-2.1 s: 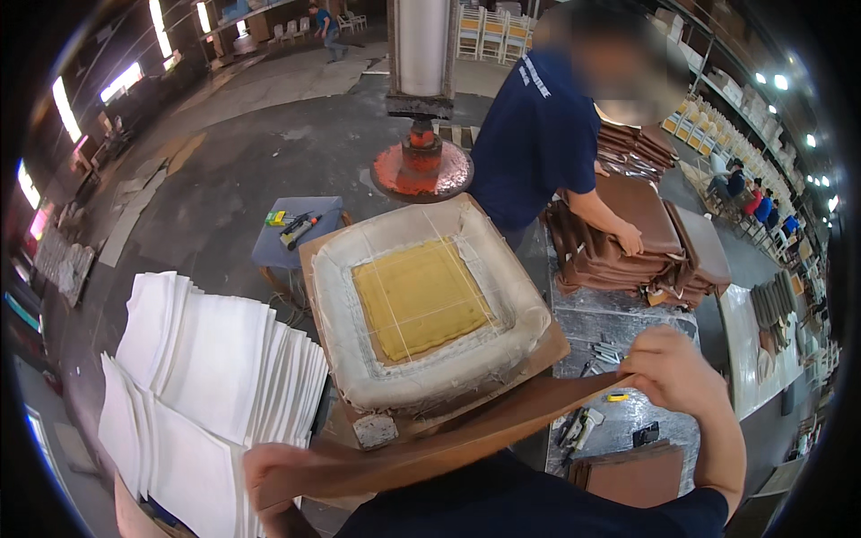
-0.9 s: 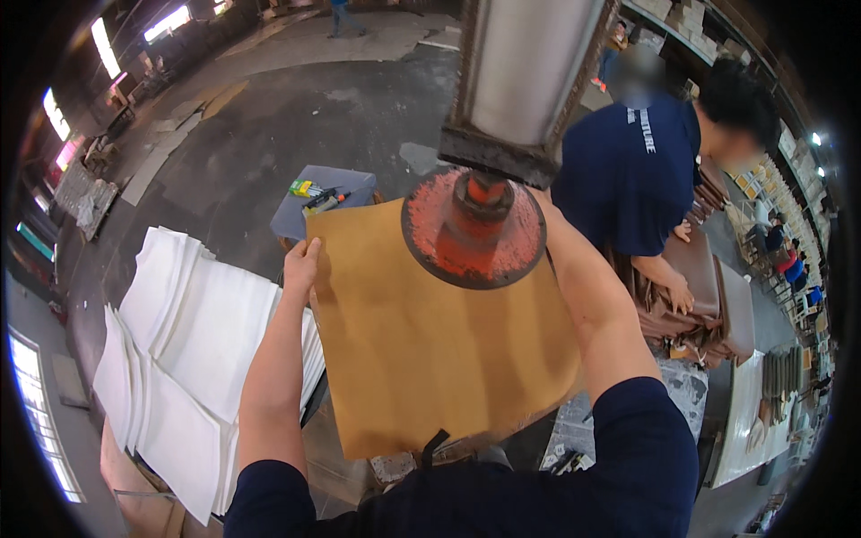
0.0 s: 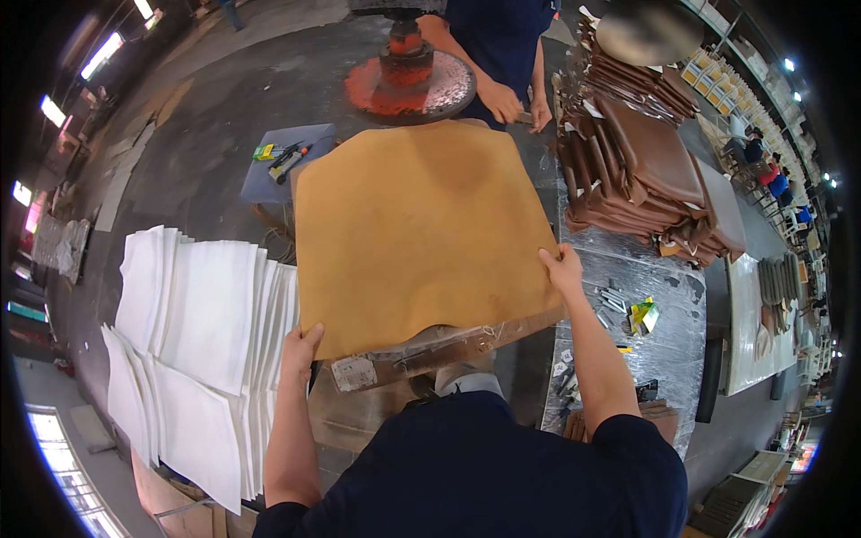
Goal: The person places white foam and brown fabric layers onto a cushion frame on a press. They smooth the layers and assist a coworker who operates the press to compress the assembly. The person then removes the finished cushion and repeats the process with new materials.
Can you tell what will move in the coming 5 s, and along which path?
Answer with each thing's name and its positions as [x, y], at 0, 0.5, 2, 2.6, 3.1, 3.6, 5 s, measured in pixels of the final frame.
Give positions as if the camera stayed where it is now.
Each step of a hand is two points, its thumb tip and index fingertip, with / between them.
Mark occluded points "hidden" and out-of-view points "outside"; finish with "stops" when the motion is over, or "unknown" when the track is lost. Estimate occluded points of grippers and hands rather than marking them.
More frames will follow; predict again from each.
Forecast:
brown fabric sheet with tan backing: [424, 235] [418, 242] [363, 180] stops
white foam sheet: hidden hidden [112, 390] [115, 390] [115, 374] [121, 380] [169, 190]
left hand: [323, 322]/[323, 318] [310, 318]/[308, 316] [193, 385]/[184, 392] [129, 387]/[122, 387] [152, 391]/[136, 385] [158, 389]/[140, 379] unknown
right hand: [539, 247]/[552, 249] [541, 267]/[548, 275] [364, 346]/[373, 340] [350, 343]/[360, 336] [376, 357]/[388, 351] [367, 350]/[380, 345] [161, 362]/[162, 352]

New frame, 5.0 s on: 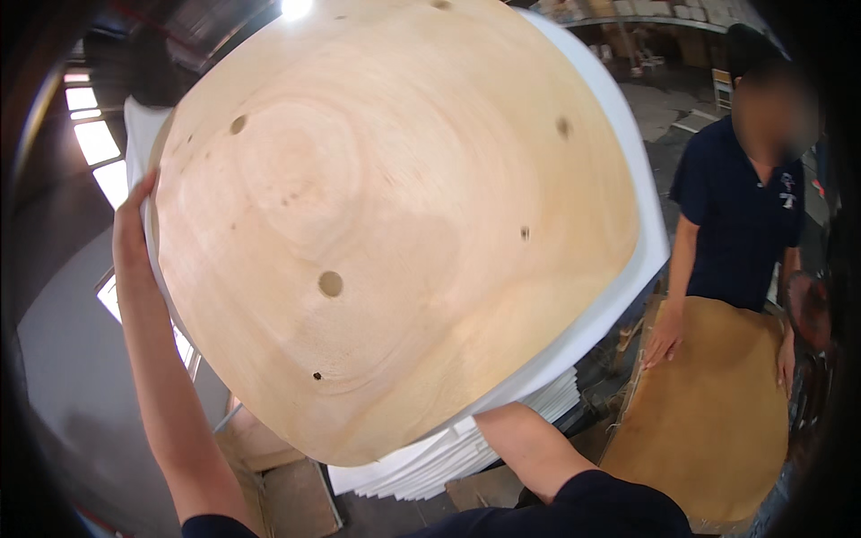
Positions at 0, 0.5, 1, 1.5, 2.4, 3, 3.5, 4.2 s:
brown fabric sheet with tan backing: [706, 410] [706, 410] [706, 410] [706, 410] [706, 410] [706, 410] [706, 410] [796, 423]
white foam sheet: [632, 276] [603, 312] [605, 479] [711, 478] [691, 498] [711, 492] [710, 495] [720, 492]
plywood seat board: [383, 222] [464, 293] [630, 330] [716, 356] [711, 385] [717, 393] [716, 405] [709, 417]
left hand: [161, 165]/[184, 164] [316, 288]/[334, 282] [489, 333]/[508, 327] [554, 401]/[587, 371] [580, 420]/[605, 402] [608, 426]/[619, 416] [628, 441]/[630, 430] [616, 432]/[610, 427]
right hand: [434, 374]/[436, 365] [516, 389]/[515, 363] [678, 431]/[680, 401] [764, 437]/[754, 419] [757, 463]/[751, 455] [777, 438]/[780, 424] [776, 441]/[778, 428] [761, 447]/[772, 441]

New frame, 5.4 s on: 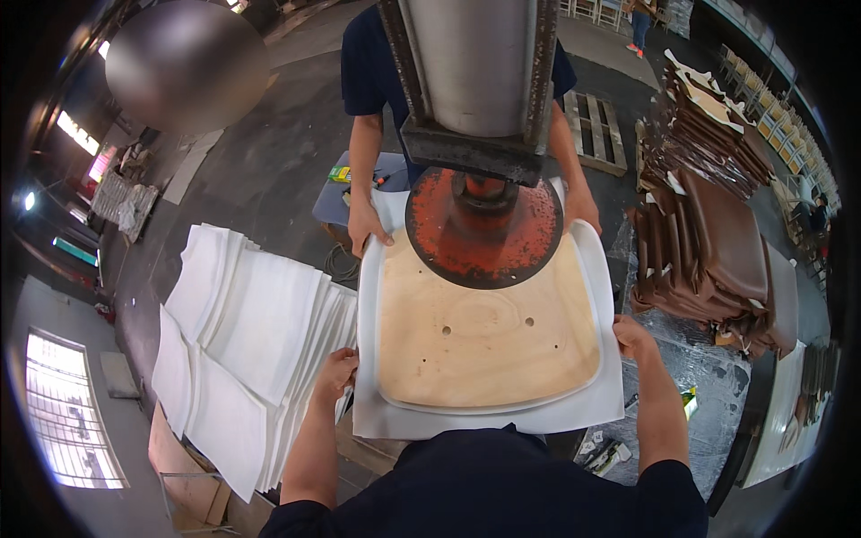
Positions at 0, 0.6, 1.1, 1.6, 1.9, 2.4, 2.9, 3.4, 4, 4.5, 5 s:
brown fabric sheet with tan backing: [618, 323] [615, 290] [596, 323] [594, 304] [594, 290] [598, 290] [603, 296] [596, 289] [597, 290] [590, 284] [576, 283]
white foam sheet: [484, 421] [484, 416] [474, 425] [478, 421] [471, 418] [467, 418] [471, 417] [476, 416] [477, 415] [485, 416] [480, 411]
left hand: [362, 348]/[365, 350] [366, 348]/[365, 357] [375, 356]/[372, 356] [373, 355]/[369, 368] [372, 354]/[367, 366] [370, 352]/[369, 364] [369, 351]/[368, 361] [370, 352]/[369, 363] [367, 352]/[366, 362] [364, 350]/[374, 357] [361, 352]/[361, 369]
right hand: [594, 323]/[588, 320] [590, 322]/[593, 320] [603, 326]/[606, 324] [594, 319]/[598, 327] [597, 319]/[600, 328] [595, 321]/[599, 329] [591, 322]/[596, 326] [595, 320]/[598, 326] [593, 322]/[596, 330] [587, 328]/[592, 337] [586, 335]/[593, 343]

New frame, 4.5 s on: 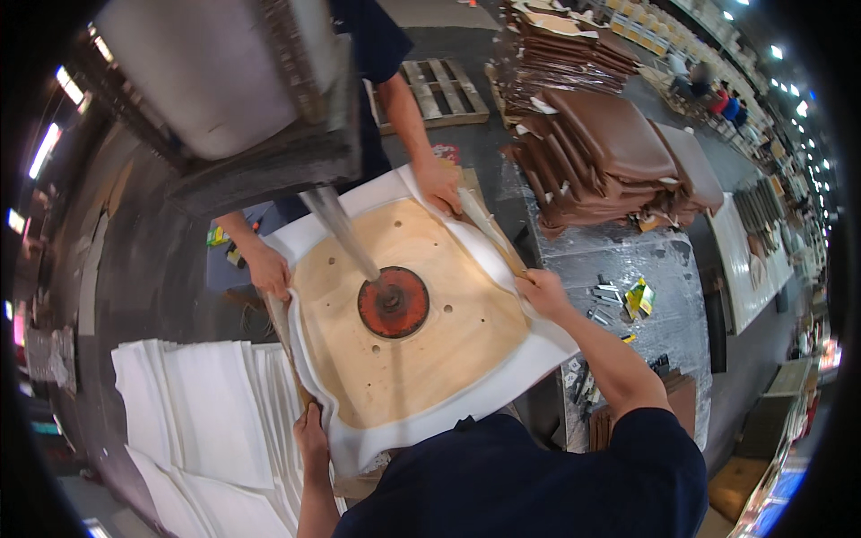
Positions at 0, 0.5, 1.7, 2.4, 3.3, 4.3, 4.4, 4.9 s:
brown fabric sheet with tan backing: [500, 242] [496, 247] [489, 240] [488, 239] [487, 252] [495, 260] stops
white foam sheet: [457, 408] [449, 406] [545, 335] [552, 335] [508, 362] [494, 375] stops
left hand: [311, 399]/[325, 401] [310, 403]/[318, 418] [531, 325]/[531, 327] [535, 316]/[533, 316] [499, 284]/[507, 295] [505, 287]/[503, 292] [502, 282]/[500, 288] [509, 288]/[509, 298]
right hand: [515, 280]/[524, 286] [517, 287]/[528, 291] [520, 299]/[511, 299] [518, 298]/[512, 293] [511, 304]/[519, 295] [512, 311]/[517, 307] [513, 308]/[516, 304] [515, 305]/[518, 300]

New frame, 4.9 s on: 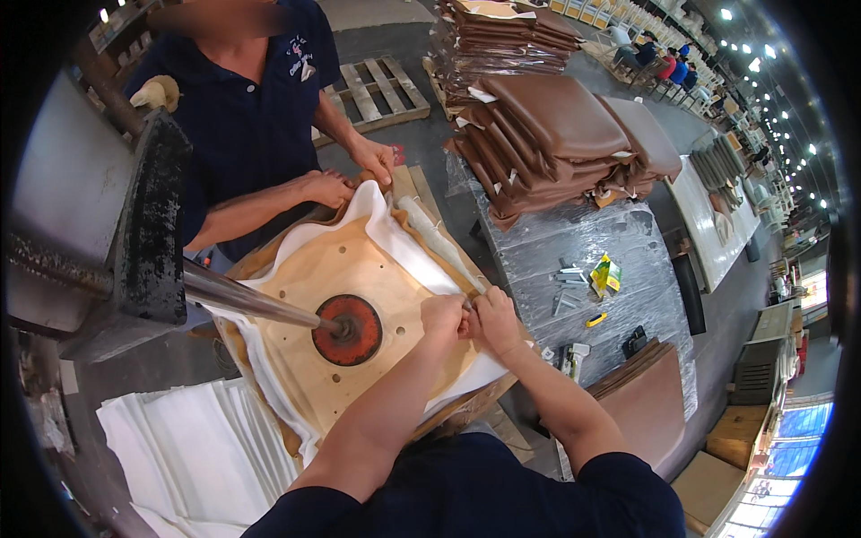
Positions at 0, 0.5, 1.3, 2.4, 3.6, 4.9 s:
left hand: [464, 292]/[465, 304] [460, 294]/[456, 299] [460, 293]/[463, 305] [461, 285]/[458, 292] [452, 295]/[453, 300] [429, 371]/[431, 343]

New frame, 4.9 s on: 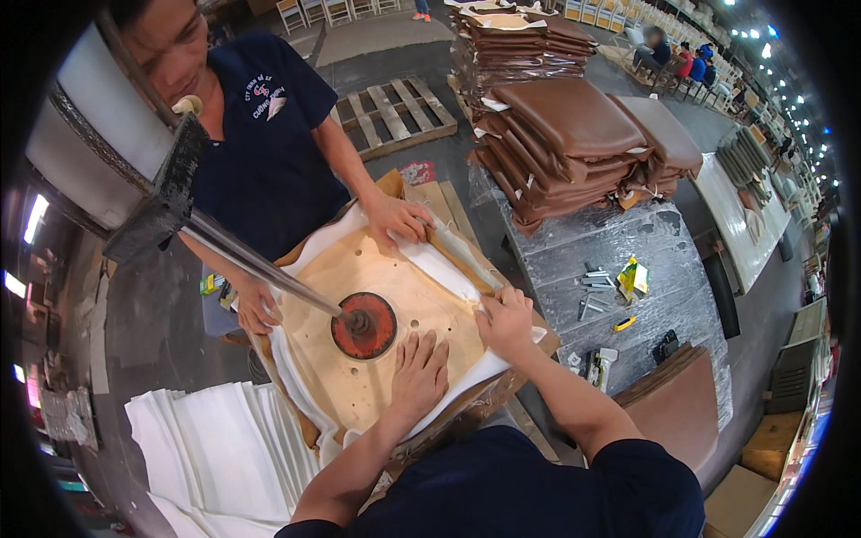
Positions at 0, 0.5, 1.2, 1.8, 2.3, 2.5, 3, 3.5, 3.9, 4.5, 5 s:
brown fabric sheet with tan backing: [464, 266] [465, 265] [462, 258] [465, 256] [468, 256] [471, 251] [286, 397] [466, 257] stops
white foam sheet: [471, 377] [470, 379] [475, 379] [489, 377] [484, 385] [484, 386] [408, 439] [444, 413] [442, 412] [448, 411] [452, 409]
left hand: [444, 368]/[445, 340] [443, 368]/[444, 340] [445, 369]/[447, 341] [460, 385]/[446, 347] [458, 382]/[446, 346] [456, 377]/[445, 344] [323, 433]/[307, 428] [331, 415]/[292, 402] [330, 419]/[285, 406] [331, 417]/[278, 395] [328, 413]/[285, 394]
right hand: [478, 313]/[482, 300] [476, 312]/[483, 297] [480, 295]/[484, 293] [487, 288]/[493, 291] [485, 294]/[496, 285] [500, 285]/[505, 278] [377, 406]/[357, 390] [497, 283]/[503, 270] [489, 301]/[502, 291] [488, 298]/[500, 303] [483, 292]/[503, 298]

